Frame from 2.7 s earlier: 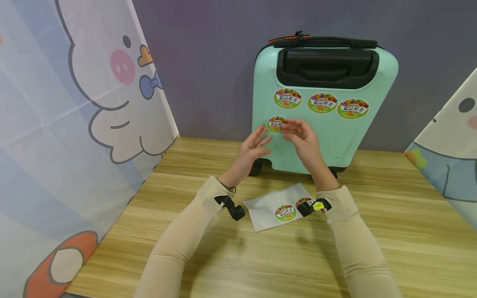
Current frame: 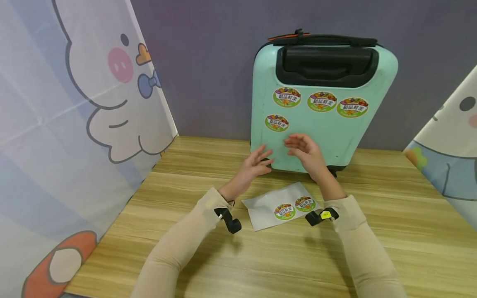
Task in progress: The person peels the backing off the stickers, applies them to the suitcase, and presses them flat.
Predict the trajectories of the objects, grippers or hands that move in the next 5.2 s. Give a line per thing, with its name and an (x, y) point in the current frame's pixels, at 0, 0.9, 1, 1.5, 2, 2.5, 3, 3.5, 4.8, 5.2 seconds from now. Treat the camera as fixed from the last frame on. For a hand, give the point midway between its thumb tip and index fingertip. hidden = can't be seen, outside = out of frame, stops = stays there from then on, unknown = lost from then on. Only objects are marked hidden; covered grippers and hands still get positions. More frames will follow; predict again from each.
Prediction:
white sticker backing sheet: (279, 206) (279, 206) (279, 206) (279, 206) (277, 206) (275, 205) (274, 206) (273, 207) (269, 200) (270, 199)
oval fruit sticker: (285, 212) (285, 212) (285, 212) (285, 212) (283, 210) (281, 210) (280, 211) (277, 210) (271, 199) (271, 196)
left hand: (268, 156) (268, 174) (269, 177) (271, 188) (274, 198) (275, 206) (275, 207) (274, 205) (274, 194) (274, 192)
right hand: (291, 142) (290, 168) (289, 170) (287, 183) (287, 191) (285, 199) (283, 207) (278, 210) (277, 199) (277, 201)

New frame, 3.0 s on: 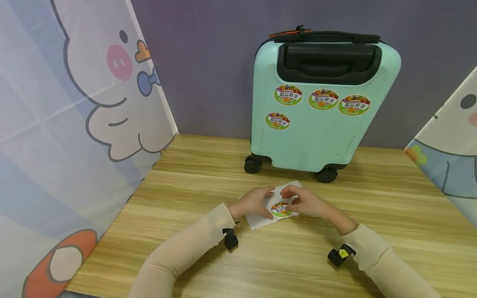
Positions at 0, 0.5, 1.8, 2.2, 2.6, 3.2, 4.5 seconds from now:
oval fruit sticker: (281, 209) (278, 208) (272, 197) stops
left hand: (275, 205) (275, 204) (274, 193) stops
right hand: (284, 205) (279, 208) (278, 198) stops

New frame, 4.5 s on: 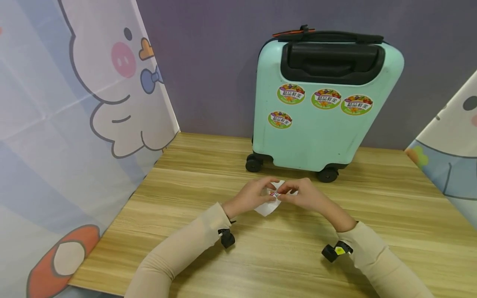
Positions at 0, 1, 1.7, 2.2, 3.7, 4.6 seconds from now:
oval fruit sticker: (275, 195) (276, 196) (279, 197) (280, 202) stops
left hand: (279, 192) (273, 190) (273, 189) (271, 189) (274, 189) (272, 184)

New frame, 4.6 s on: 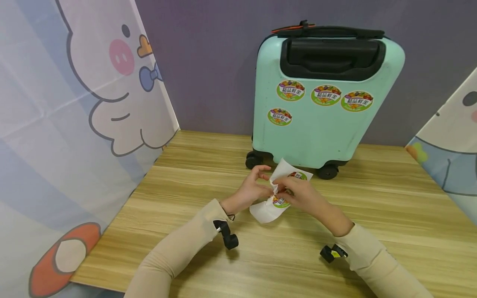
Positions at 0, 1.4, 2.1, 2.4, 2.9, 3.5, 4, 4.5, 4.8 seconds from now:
left hand: (272, 182) (268, 177) (271, 179) (272, 179) (271, 178) (269, 179) (267, 177) stops

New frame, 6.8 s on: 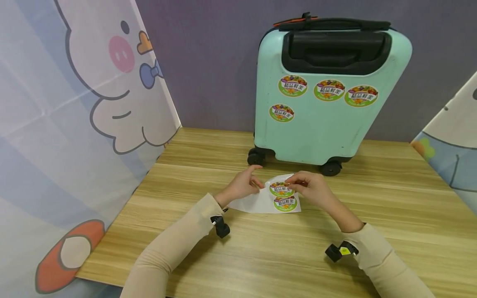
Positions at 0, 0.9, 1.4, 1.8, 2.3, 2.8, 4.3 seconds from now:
oval fruit sticker: (282, 190) (284, 185) (284, 182) (286, 181) (288, 173) (293, 163) (304, 128)
left hand: (261, 180) (274, 181) (275, 181) (276, 180) (278, 171) (282, 161) (289, 129)
right hand: (290, 187) (294, 184) (296, 180) (297, 178) (301, 169) (308, 158) (324, 134)

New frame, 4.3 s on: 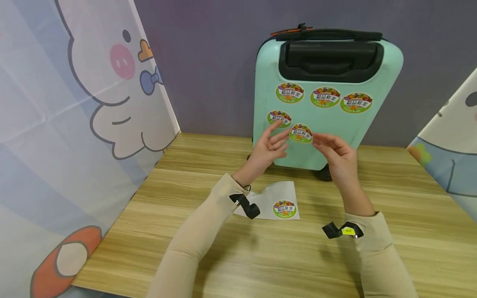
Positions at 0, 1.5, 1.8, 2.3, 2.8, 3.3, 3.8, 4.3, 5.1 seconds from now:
left hand: (286, 135) (296, 135) (296, 135) (295, 134) (295, 135) (288, 135) (280, 134) (280, 137) (279, 144)
right hand: (321, 139) (312, 142) (312, 142) (314, 141) (323, 133) (315, 129) (311, 122) (297, 125) (314, 136)

